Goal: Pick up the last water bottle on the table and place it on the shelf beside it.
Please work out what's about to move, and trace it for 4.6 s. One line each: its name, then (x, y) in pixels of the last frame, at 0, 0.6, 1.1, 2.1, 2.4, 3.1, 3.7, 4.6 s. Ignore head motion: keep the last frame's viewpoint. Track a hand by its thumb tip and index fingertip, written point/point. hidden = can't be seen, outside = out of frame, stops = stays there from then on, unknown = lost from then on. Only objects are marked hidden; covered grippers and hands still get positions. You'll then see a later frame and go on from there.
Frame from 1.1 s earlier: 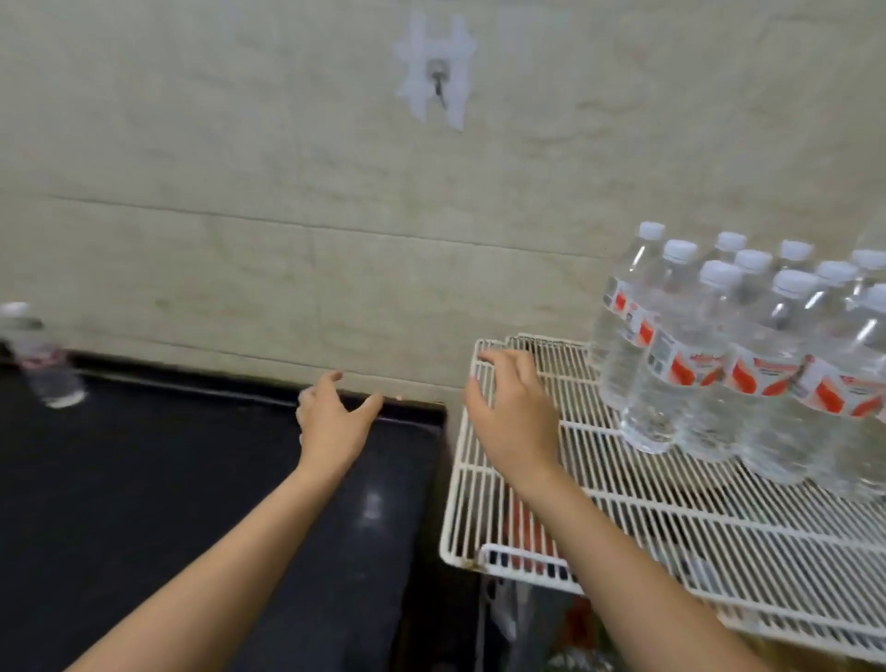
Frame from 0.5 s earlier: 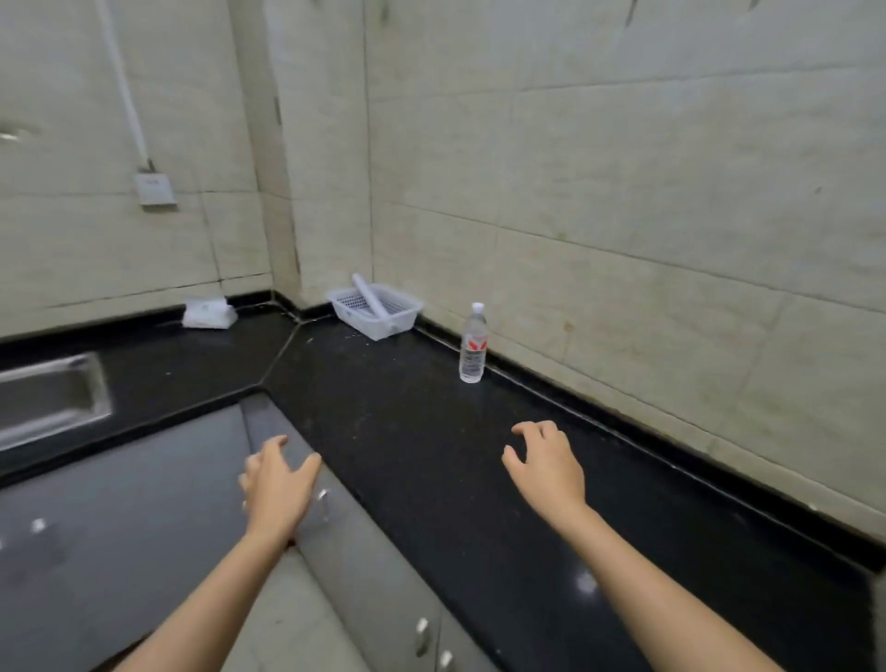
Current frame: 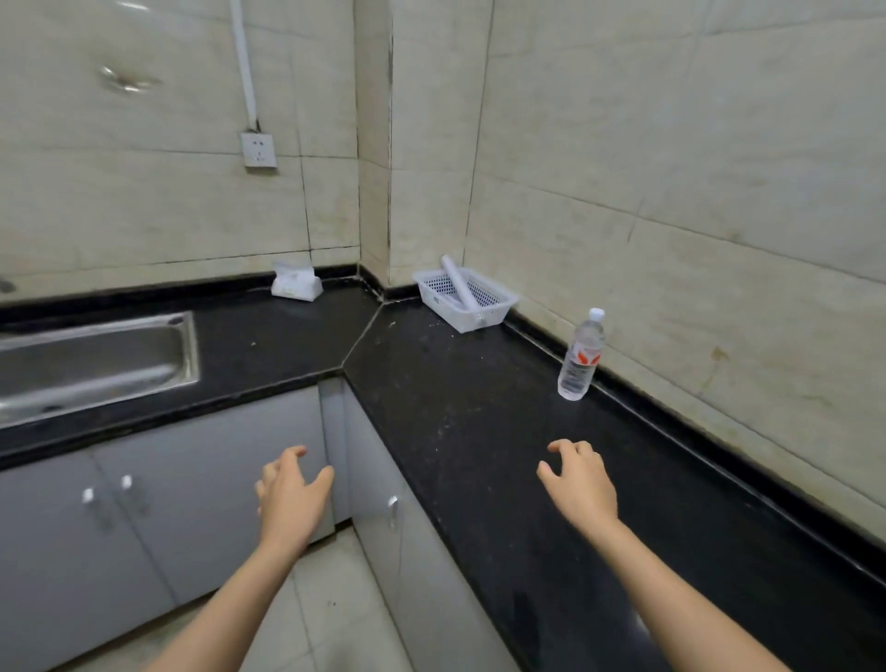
clear water bottle with white cap and red label: (581, 358) (581, 358) (581, 358) (557, 385) (623, 409) hidden hidden hidden
left hand: (324, 468)/(301, 449) (427, 377)/(413, 368) (493, 346)/(490, 340) (523, 359)/(526, 351) (573, 395)/(581, 382) outside unknown
right hand: (544, 458)/(551, 444) (557, 399)/(567, 394) (570, 345)/(603, 345) (550, 367)/(575, 361) (610, 391)/(648, 382) unknown

